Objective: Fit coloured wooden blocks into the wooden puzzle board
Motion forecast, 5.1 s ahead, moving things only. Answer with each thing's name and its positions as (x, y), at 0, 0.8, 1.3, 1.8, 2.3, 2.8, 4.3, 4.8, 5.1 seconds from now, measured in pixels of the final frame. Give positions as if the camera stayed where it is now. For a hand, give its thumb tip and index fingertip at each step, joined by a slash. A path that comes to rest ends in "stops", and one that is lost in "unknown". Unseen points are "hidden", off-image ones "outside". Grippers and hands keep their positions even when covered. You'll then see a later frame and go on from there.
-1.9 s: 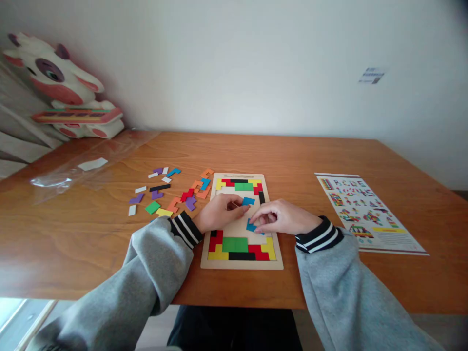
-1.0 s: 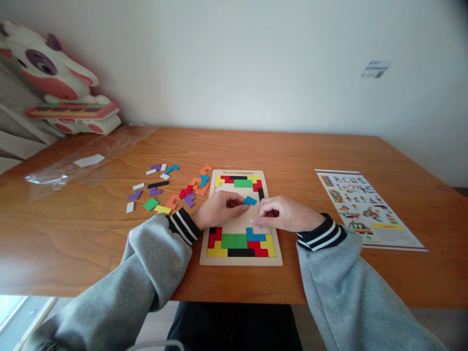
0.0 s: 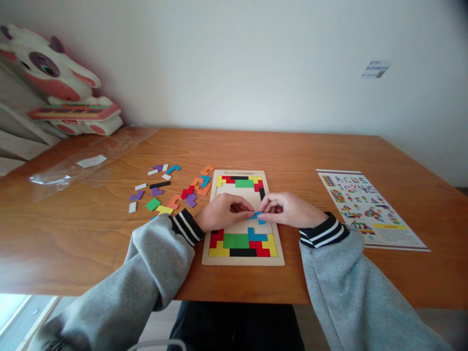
blue L-shaped wooden block: (259, 216) (256, 202) (254, 197) (255, 198) (258, 189) (248, 201) (221, 178) (230, 187) (231, 192)
left hand: (256, 216)/(255, 216) (257, 212)/(253, 212) (259, 205)/(252, 207) (258, 214)/(253, 215) (256, 211)/(254, 214) (252, 206)/(253, 198) (224, 181)/(220, 180) (224, 191)/(227, 191) (221, 192)/(231, 191)
right hand: (257, 220)/(261, 214) (256, 205)/(253, 198) (256, 202)/(257, 197) (257, 200)/(258, 196) (261, 189)/(262, 186) (252, 204)/(252, 196) (268, 180)/(268, 180) stops

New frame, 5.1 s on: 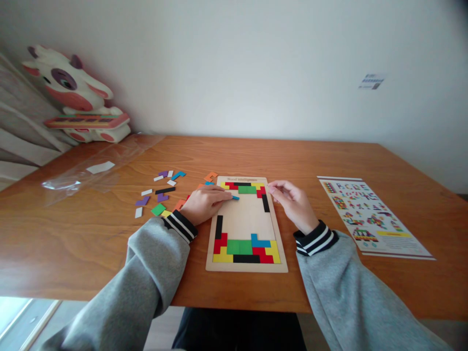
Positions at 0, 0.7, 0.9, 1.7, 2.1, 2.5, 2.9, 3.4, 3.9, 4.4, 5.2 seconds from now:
left hand: (225, 199)/(234, 198) (232, 201)/(232, 200) (234, 209)/(238, 202) (245, 214)/(238, 199) (245, 214)/(241, 195) (244, 213)/(239, 195) (243, 212)/(240, 194) (214, 186)/(218, 180) (220, 201)/(226, 198) (227, 209)/(230, 208) (232, 220)/(231, 218)
right hand: (269, 188)/(268, 188) (268, 189)/(267, 190) (267, 190)/(266, 190) (265, 191)/(264, 191) (264, 191)/(263, 192) (265, 192)/(264, 192) (266, 190)/(265, 191) (272, 186)/(272, 185) (265, 191)/(266, 194) (270, 186)/(270, 188) (256, 252)/(254, 232)

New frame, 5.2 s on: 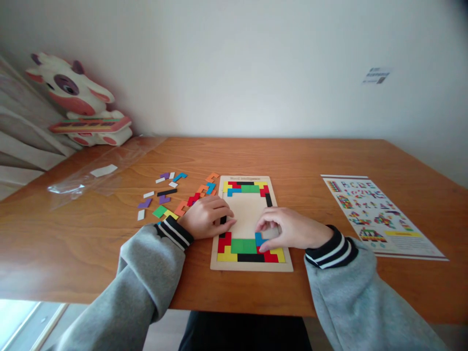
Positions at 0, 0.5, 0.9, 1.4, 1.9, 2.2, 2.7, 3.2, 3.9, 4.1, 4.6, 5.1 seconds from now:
blue L-shaped wooden block: (260, 241) (262, 242) (261, 242) (260, 242) (261, 245) (260, 242) (258, 228) (260, 214) (268, 235) (266, 240) (267, 247) (267, 247)
left hand: (235, 222)/(233, 219) (235, 221)/(233, 221) (235, 222)/(232, 221) (235, 222)/(233, 221) (235, 222)/(233, 222) (235, 221)/(234, 221) (235, 221)/(233, 221) (235, 220)/(234, 221) (253, 281)/(257, 246) (253, 281)/(254, 249) (251, 286)/(255, 251) (253, 290)/(255, 258)
right hand: (260, 254)/(258, 233) (259, 244)/(260, 234) (259, 247)/(252, 231) (259, 251)/(251, 233) (259, 255)/(254, 238) (260, 250)/(254, 239) (256, 234)/(249, 222) (254, 220)/(251, 218) (267, 233)/(265, 232) (264, 238)/(262, 237) (262, 226)/(261, 227) (266, 214)/(270, 207)

